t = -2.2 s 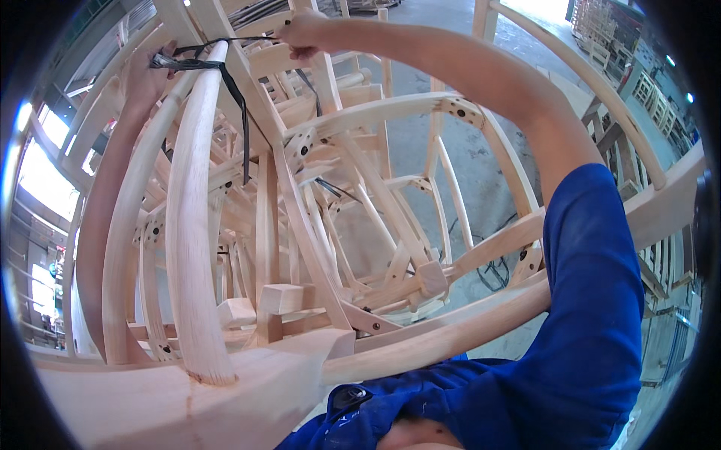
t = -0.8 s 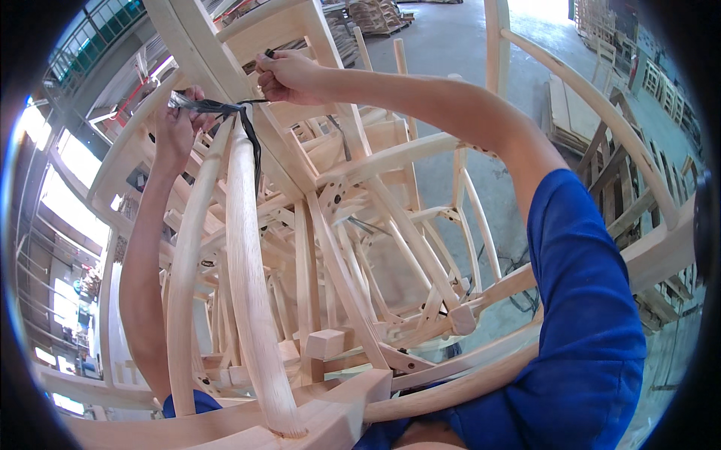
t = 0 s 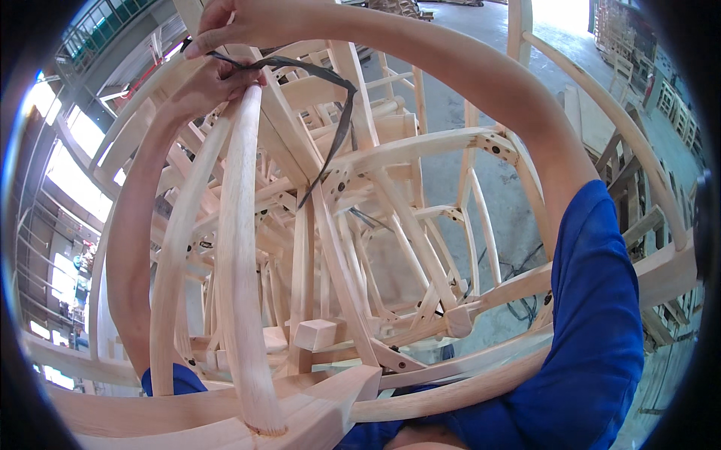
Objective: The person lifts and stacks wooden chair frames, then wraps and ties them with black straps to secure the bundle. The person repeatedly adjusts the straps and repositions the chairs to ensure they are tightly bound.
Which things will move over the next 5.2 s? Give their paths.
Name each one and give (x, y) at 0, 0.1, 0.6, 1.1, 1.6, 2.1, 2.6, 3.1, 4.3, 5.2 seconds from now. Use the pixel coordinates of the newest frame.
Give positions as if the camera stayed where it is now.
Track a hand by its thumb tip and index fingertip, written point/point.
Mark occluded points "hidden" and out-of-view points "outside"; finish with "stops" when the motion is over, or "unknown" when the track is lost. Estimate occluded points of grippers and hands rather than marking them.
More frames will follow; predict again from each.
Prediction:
short black strap: (287, 63) (297, 67) (252, 44) (229, 51) (224, 59) (222, 66) (235, 76) (227, 81) (240, 80) (240, 93)
left hand: (254, 77)/(263, 79) (252, 79)/(259, 80) (244, 66)/(247, 74) (233, 65)/(235, 73) (221, 70)/(221, 63) (220, 80)/(217, 71) (215, 73)/(226, 74) (220, 85)/(217, 79) (181, 45)/(201, 57) (191, 65)/(198, 75)
right hand: (198, 36)/(216, 34) (195, 57)/(212, 50) (244, 66)/(255, 71) (232, 53)/(242, 52) (227, 55)/(234, 61) (227, 61)/(236, 64) (234, 51)/(250, 49) (222, 93)/(239, 77) (227, 45)/(238, 56) (245, 77)/(257, 80)

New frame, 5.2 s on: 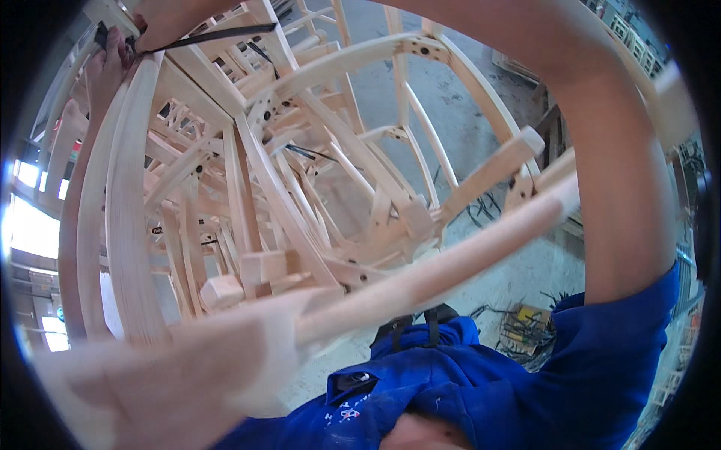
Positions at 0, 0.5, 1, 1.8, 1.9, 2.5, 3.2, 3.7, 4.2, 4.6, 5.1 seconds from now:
wooden ladder-back chair frame: (411, 214) (415, 265) (417, 347) (521, 395) (521, 395) outside (454, 377) (402, 143) (408, 156) (423, 184) (418, 176)
wooden ladder-back chair frame: (107, 214) (135, 364) outside outside outside outside outside (223, 392) (219, 344) (207, 355) (203, 353)

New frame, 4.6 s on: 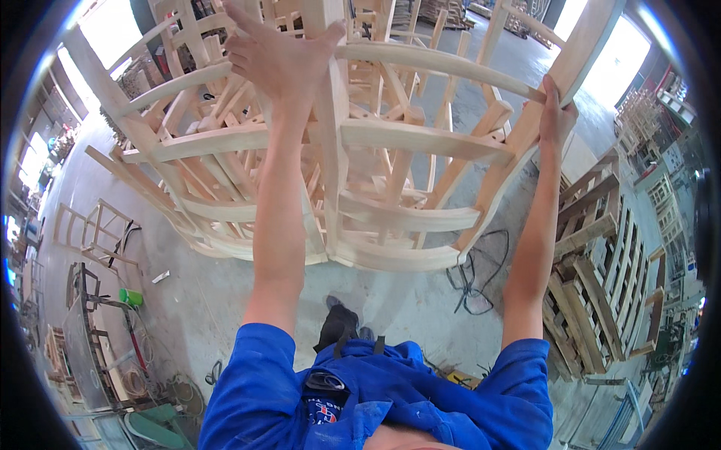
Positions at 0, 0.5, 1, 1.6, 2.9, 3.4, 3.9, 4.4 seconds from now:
wooden ladder-back chair frame: (428, 118) (426, 119) (423, 133) (427, 133) (416, 132) (423, 145) (430, 123) (433, 135)
wooden ladder-back chair frame: (208, 129) (206, 128) (196, 136) (202, 135) (220, 134) (228, 139) (213, 130) (220, 129)
left hand: (329, 25)/(226, 3) (339, 27)/(232, 8) (321, 37)/(226, 17) (283, 95)/(263, 80) (153, 116)/(132, 131) (207, 105)/(164, 114) (218, 113)/(199, 104) (212, 225)/(192, 211)
right hand: (547, 78)/(549, 85) (537, 111)/(540, 114) (478, 211)/(479, 212) (483, 208)/(477, 216) (540, 116)/(554, 111) (529, 134)/(571, 133) (512, 142)/(553, 135) (464, 228)/(491, 221)

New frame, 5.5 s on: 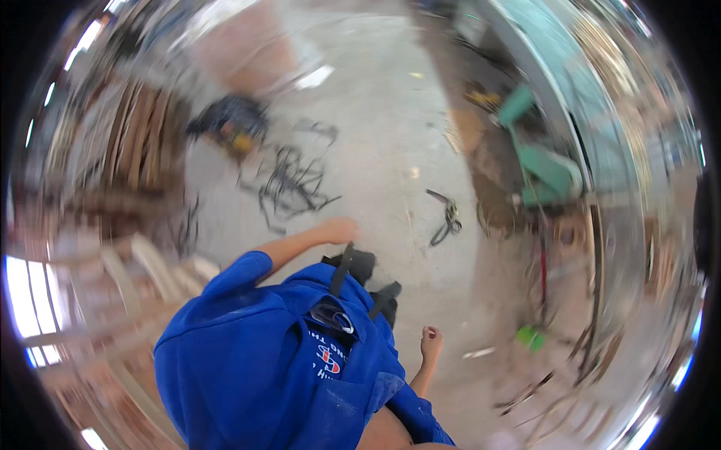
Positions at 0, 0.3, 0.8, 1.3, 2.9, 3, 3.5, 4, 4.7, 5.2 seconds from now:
long black strap: (151, 279) (151, 279) (151, 279) (180, 219) (98, 362) (100, 362) (110, 381) (125, 395) outside outside
wooden ladder-back chair frame: (206, 420) (193, 401) hidden hidden hidden hidden hidden hidden hidden hidden
left hand: (360, 249)/(361, 241) (246, 261)/(243, 258) (137, 257)/(131, 255) (161, 212)/(167, 215) (90, 355)/(92, 352) (89, 358)/(91, 357) (98, 378)/(99, 376) (125, 407)/(126, 406) outside outside
right hand: (424, 340)/(426, 340) (439, 247)/(446, 246) (173, 194)/(175, 190) (195, 214)/(193, 215) (98, 322)/(100, 322) (93, 347)/(96, 348) (89, 399)/(92, 398) unknown

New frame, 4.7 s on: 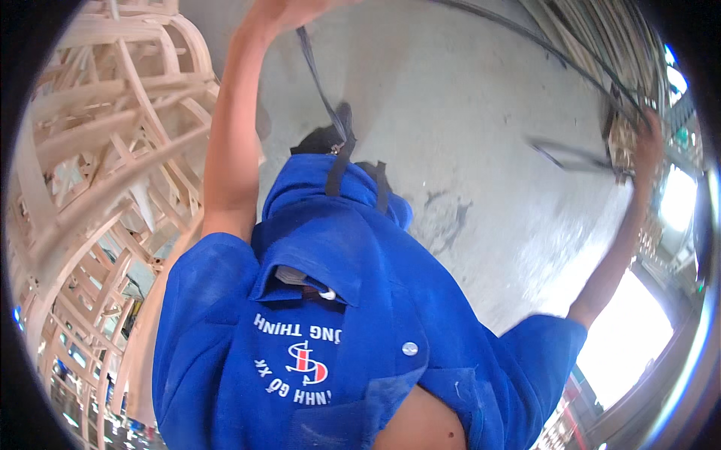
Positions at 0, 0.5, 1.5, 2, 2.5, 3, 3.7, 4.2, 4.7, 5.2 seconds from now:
long black strap: (518, 32) outside hidden hidden hidden hidden hidden hidden hidden hidden
right hand: (632, 117)/(634, 102) (603, 77)/(601, 80) unknown

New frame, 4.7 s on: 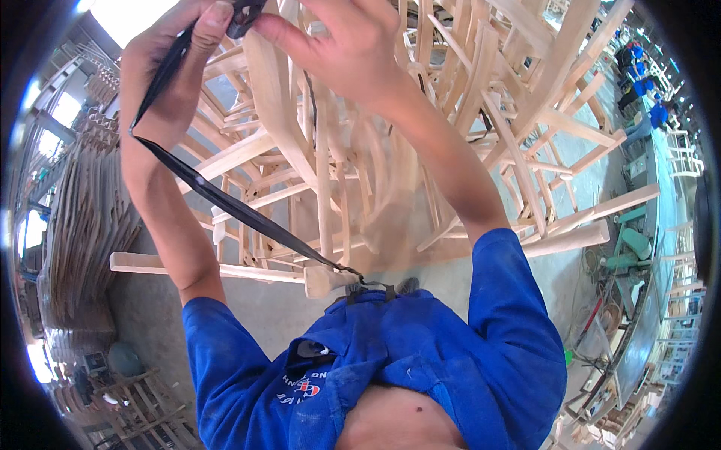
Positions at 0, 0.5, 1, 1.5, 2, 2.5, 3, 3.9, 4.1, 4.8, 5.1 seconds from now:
long black strap: (169, 160) (169, 170) (153, 134) (162, 157) (214, 63) (276, 75) (334, 97) (384, 82) (388, 76) (385, 88) (379, 73)
left hand: (220, 6)/outside outside outside (166, 37)/(169, 24) outside outside/(266, 3) outside outside outside outside outside
right hand: (264, 20)/outside (469, 12)/outside outside outside outside outside outside outside outside outside outside

